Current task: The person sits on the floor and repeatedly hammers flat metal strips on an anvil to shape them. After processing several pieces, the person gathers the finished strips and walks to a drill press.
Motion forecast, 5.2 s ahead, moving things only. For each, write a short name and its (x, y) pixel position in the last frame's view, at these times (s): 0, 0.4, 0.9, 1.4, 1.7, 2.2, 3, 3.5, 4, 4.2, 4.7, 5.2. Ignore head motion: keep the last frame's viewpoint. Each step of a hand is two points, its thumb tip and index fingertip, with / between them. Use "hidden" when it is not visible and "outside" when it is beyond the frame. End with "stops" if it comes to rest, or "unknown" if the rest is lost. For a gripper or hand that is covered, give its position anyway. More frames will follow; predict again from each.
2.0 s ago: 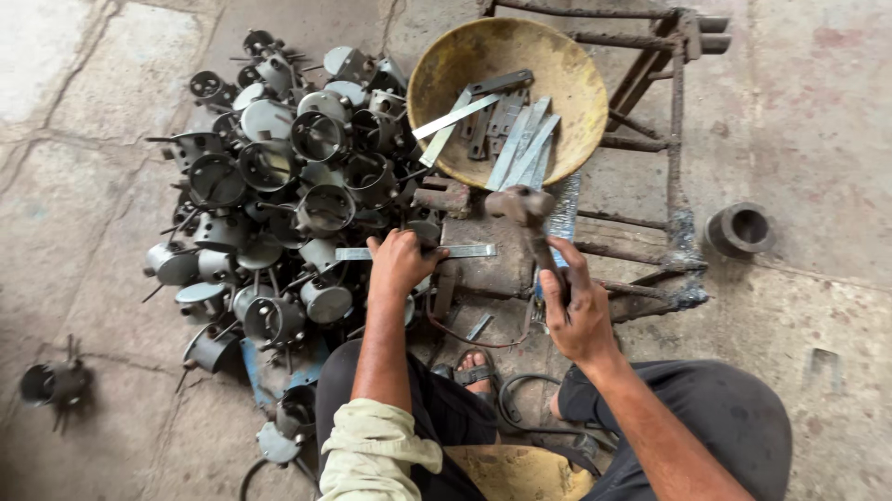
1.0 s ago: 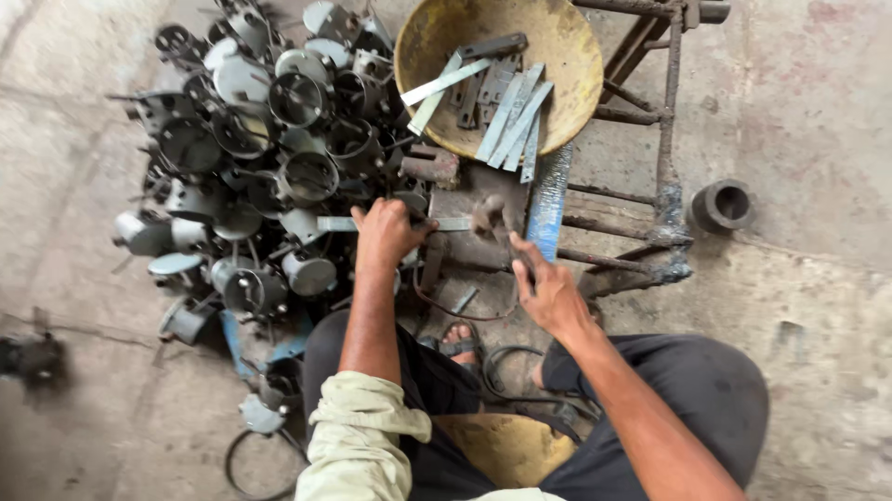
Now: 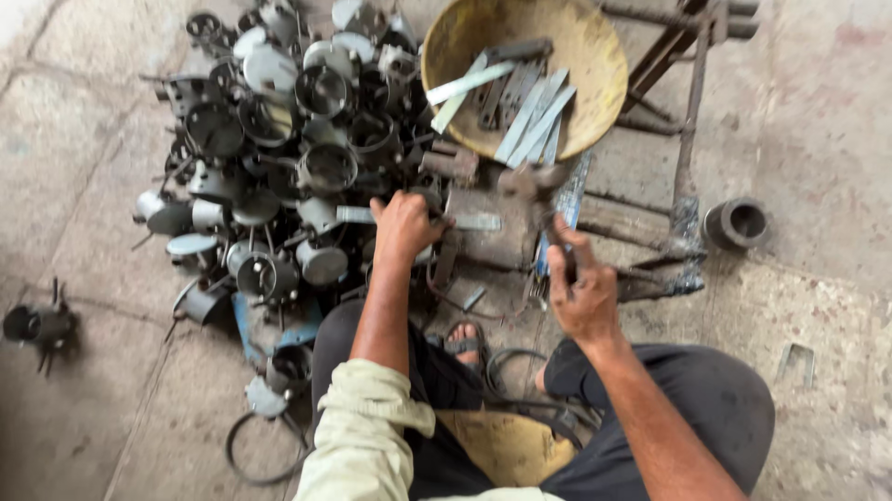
hammer: (541, 205) (535, 219) (536, 216) (540, 216) (541, 218) (532, 212) (523, 224) (526, 218) (524, 221) (521, 241) (529, 225) (516, 239)
flat metal strip: (418, 218) (418, 217) (411, 213) (411, 217) (414, 218) (413, 217) (485, 63) (486, 94) stops
flat metal strip: (459, 93) (459, 93) (459, 93) (459, 93) (459, 93) (459, 93) (459, 93) (459, 93) (445, 50) (408, 147) (421, 229) (403, 235)
left hand: (451, 228)/(429, 219) (450, 227)/(426, 221) (429, 218)/(424, 205) (444, 213)/(432, 212) (444, 218)/(430, 213) (442, 215)/(425, 208) (452, 83)/(451, 86) (457, 96)/(447, 69) (398, 84)/(396, 22) (387, 183)/(370, 161) (393, 241)/(412, 211) (398, 243)/(421, 216)
right hand: (555, 254)/(553, 233) (547, 255)/(550, 222) (547, 251)/(551, 216) (549, 254)/(555, 220) (552, 255)/(557, 223) (542, 248)/(545, 214) (539, 260)/(539, 224) (545, 256)/(545, 218) (543, 257)/(541, 222) (542, 269)/(539, 234) (538, 256)/(551, 225) (522, 276)/(533, 260)

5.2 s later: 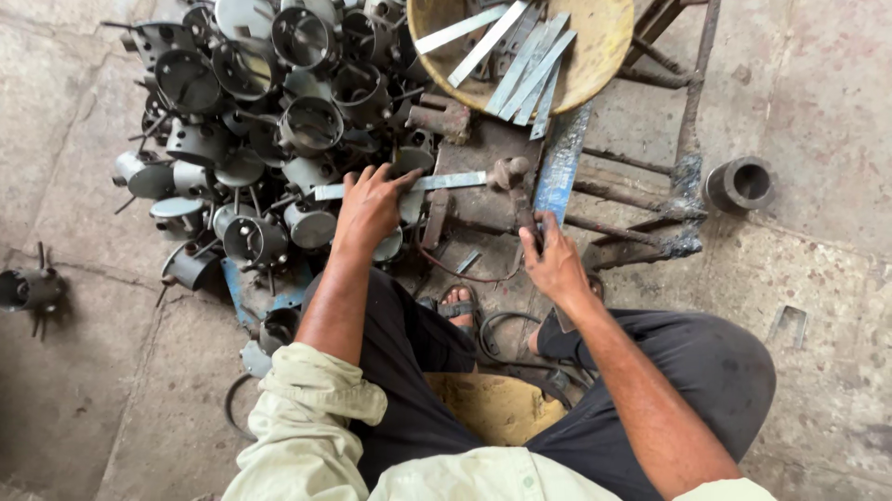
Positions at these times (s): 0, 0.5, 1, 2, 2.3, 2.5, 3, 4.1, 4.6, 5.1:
hammer: (517, 192) (522, 201) (526, 186) (512, 186) (514, 176) (536, 153) (510, 177) (511, 186) stops
flat metal strip: (400, 185) (409, 189) (409, 187) (403, 179) (401, 189) (404, 181) (402, 178) (449, 12) (480, 31) (480, 31)
flat metal strip: (514, 70) (514, 70) (514, 70) (514, 70) (514, 70) (514, 70) (514, 70) (514, 70) (485, 30) outside
left hand: (396, 197)/(419, 169) (417, 193)/(439, 173) (410, 196)/(437, 176) (400, 187)/(424, 172) (424, 174)/(417, 175) (430, 171)/(420, 175) (429, 172)/(417, 170) (457, 8)/outside (454, 37)/(448, 39) (445, 18)/(449, 13)
right hand: (523, 229)/(534, 215) (530, 229)/(540, 227) (539, 231)/(541, 227) (525, 212)/(540, 216) (529, 205)/(535, 218) (548, 202)/(539, 220) (518, 210)/(530, 212) (515, 223)/(527, 227) stops

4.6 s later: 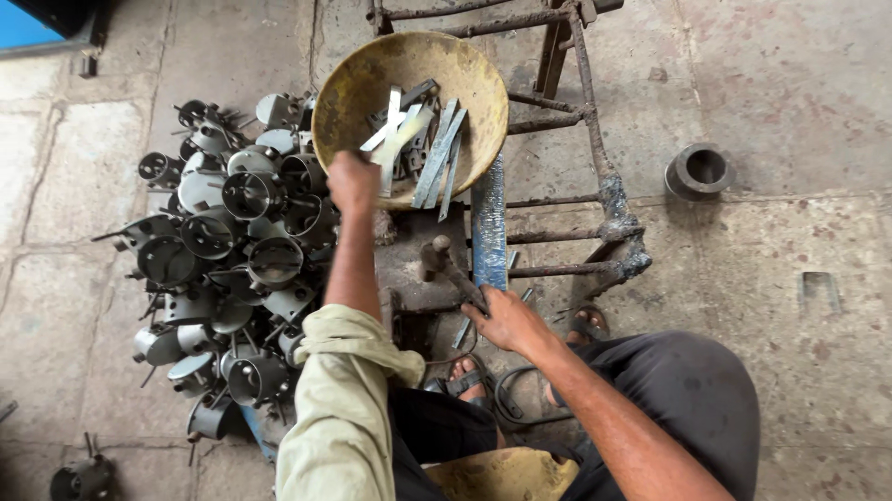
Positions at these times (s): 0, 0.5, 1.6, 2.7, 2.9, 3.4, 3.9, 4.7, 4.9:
hammer: (450, 270) (446, 270) (450, 267) (434, 275) (433, 248) (442, 258) (449, 247) (445, 262) (431, 268)
flat metal strip: (399, 141) (363, 129) (342, 296) (347, 298) (349, 296) (352, 298) (352, 301) (357, 287) (356, 289)
left hand: (369, 158)/(366, 159) (353, 150)/(356, 144) (333, 307)/(321, 295) (337, 306)/(331, 292) (338, 308)/(333, 294) (343, 309)/(336, 293) (342, 297)/(332, 302) (352, 282)/(337, 284) (351, 286)/(334, 288)
right hand: (464, 307)/(480, 299) (459, 308)/(476, 301) (464, 301)/(484, 304) (452, 298)/(458, 271) (460, 296)/(464, 266) (460, 304)/(459, 271) (473, 287)/(473, 262) (471, 304)/(468, 278) (454, 299)/(449, 280)

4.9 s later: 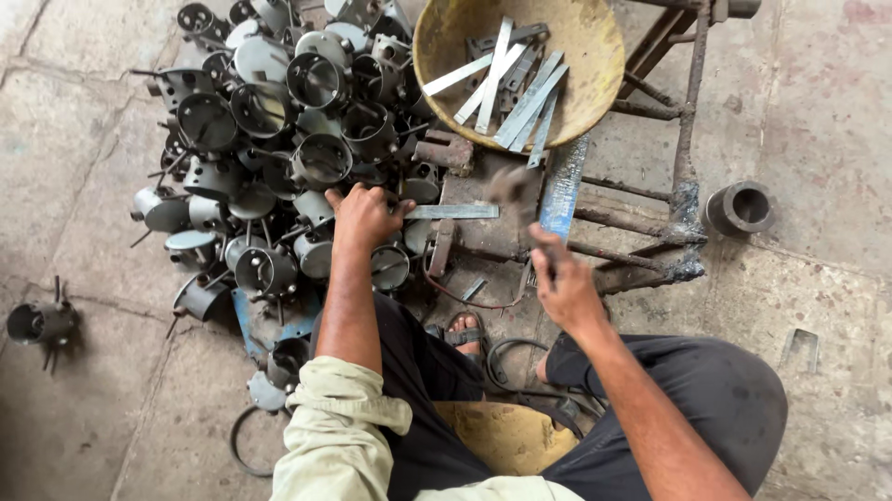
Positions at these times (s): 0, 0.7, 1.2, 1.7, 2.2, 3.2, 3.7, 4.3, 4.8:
hammer: (521, 209) (514, 221) (517, 216) (512, 209) (495, 217) (519, 198) (504, 220) (503, 220) (494, 215)
flat metal strip: (420, 212) (377, 184) (394, 180) (397, 181) (400, 181) (406, 183) (398, 187) stops
left hand: (415, 206)/(394, 204) (413, 190)/(400, 183) (424, 191)/(413, 181) (429, 186)/(418, 183) (433, 186)/(421, 188) (434, 190)/(420, 197) (428, 187)/(401, 179) (412, 196)/(403, 186) (423, 191)/(417, 186)
right hand: (536, 247)/(535, 226) (531, 259)/(531, 233) (530, 254)/(532, 229) (527, 249)/(527, 222) (521, 254)/(516, 230) (537, 250)/(538, 227) (524, 258)/(522, 233) (525, 258)/(520, 237) (522, 252)/(515, 228)

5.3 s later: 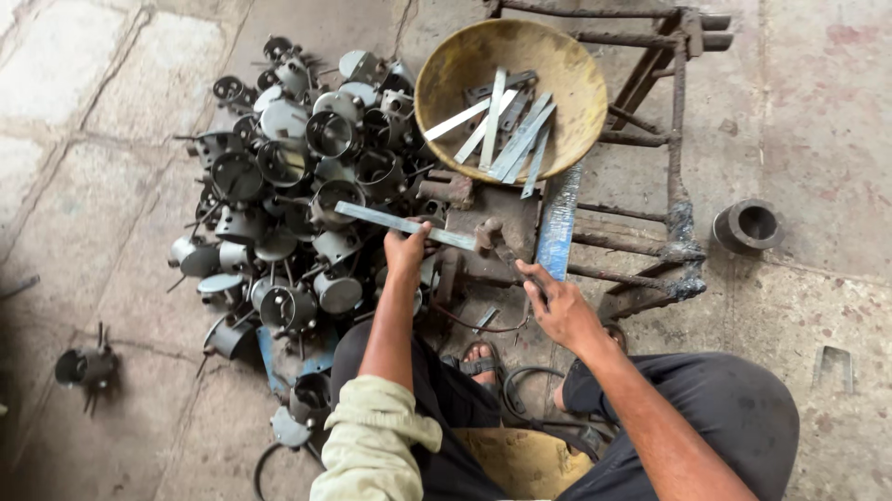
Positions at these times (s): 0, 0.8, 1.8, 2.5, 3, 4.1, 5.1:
hammer: (502, 252) (512, 242) (515, 237) (513, 237) (514, 241) (505, 251) (512, 229)
flat metal strip: (406, 225) (469, 93) (442, 110) stops
flat metal strip: (524, 141) (524, 141) (519, 137) (400, 173) (360, 206) (406, 218) (411, 222)
left hand: (428, 226)/(422, 221) (469, 97)/(465, 72) (498, 150)/(490, 149) (410, 188)/(410, 172) (369, 211)/(362, 210) (427, 228)/(406, 203) (422, 223)/(411, 223)
right hand: (527, 286)/(519, 262) (534, 272)/(528, 252) (539, 270)/(532, 247) (537, 270)/(532, 253) (531, 273)/(534, 257) (507, 274)/(523, 261) (519, 259)/(525, 246)

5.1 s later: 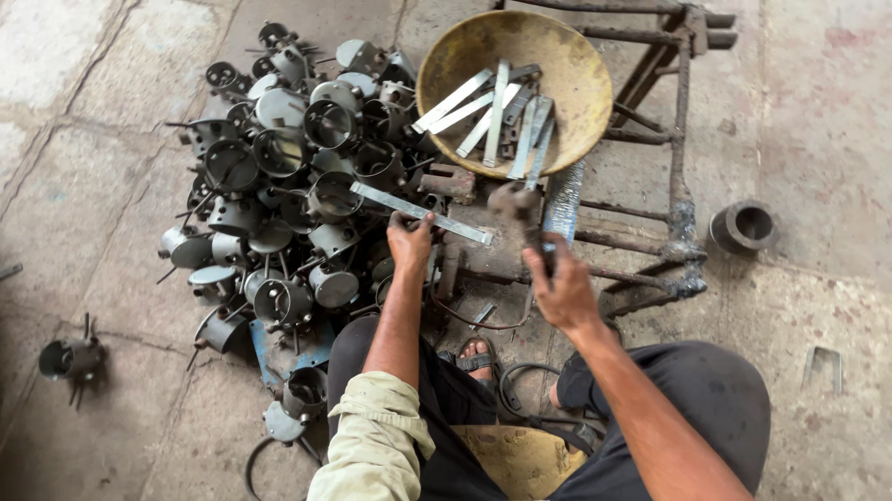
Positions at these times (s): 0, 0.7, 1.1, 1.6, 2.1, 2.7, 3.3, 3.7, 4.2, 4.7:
hammer: (525, 223) (513, 235) (504, 241) (514, 240) (515, 238) (536, 238) (534, 217) (516, 238) (550, 224) (559, 217)
flat metal strip: (421, 213) (421, 212) (417, 208) (420, 209) (416, 211) (424, 216) (423, 214) (420, 214) (431, 233) (424, 228)
left hand: (431, 214)/(419, 214) (431, 212)/(420, 218) (430, 210)/(420, 215) (431, 209)/(421, 214) (429, 212)/(417, 208) (442, 217)/(433, 210) (438, 216)/(426, 211) (433, 214)/(422, 202) (459, 226)/(447, 216) (456, 222)/(440, 214)
right hand: (533, 253)/(538, 241) (525, 254)/(527, 245) (521, 259)/(525, 246) (523, 266)/(534, 247) (531, 261)/(539, 248) (546, 264)/(560, 242) (550, 254)/(556, 227) (529, 264)/(532, 236) (560, 255)/(566, 232) (560, 248)/(561, 229)

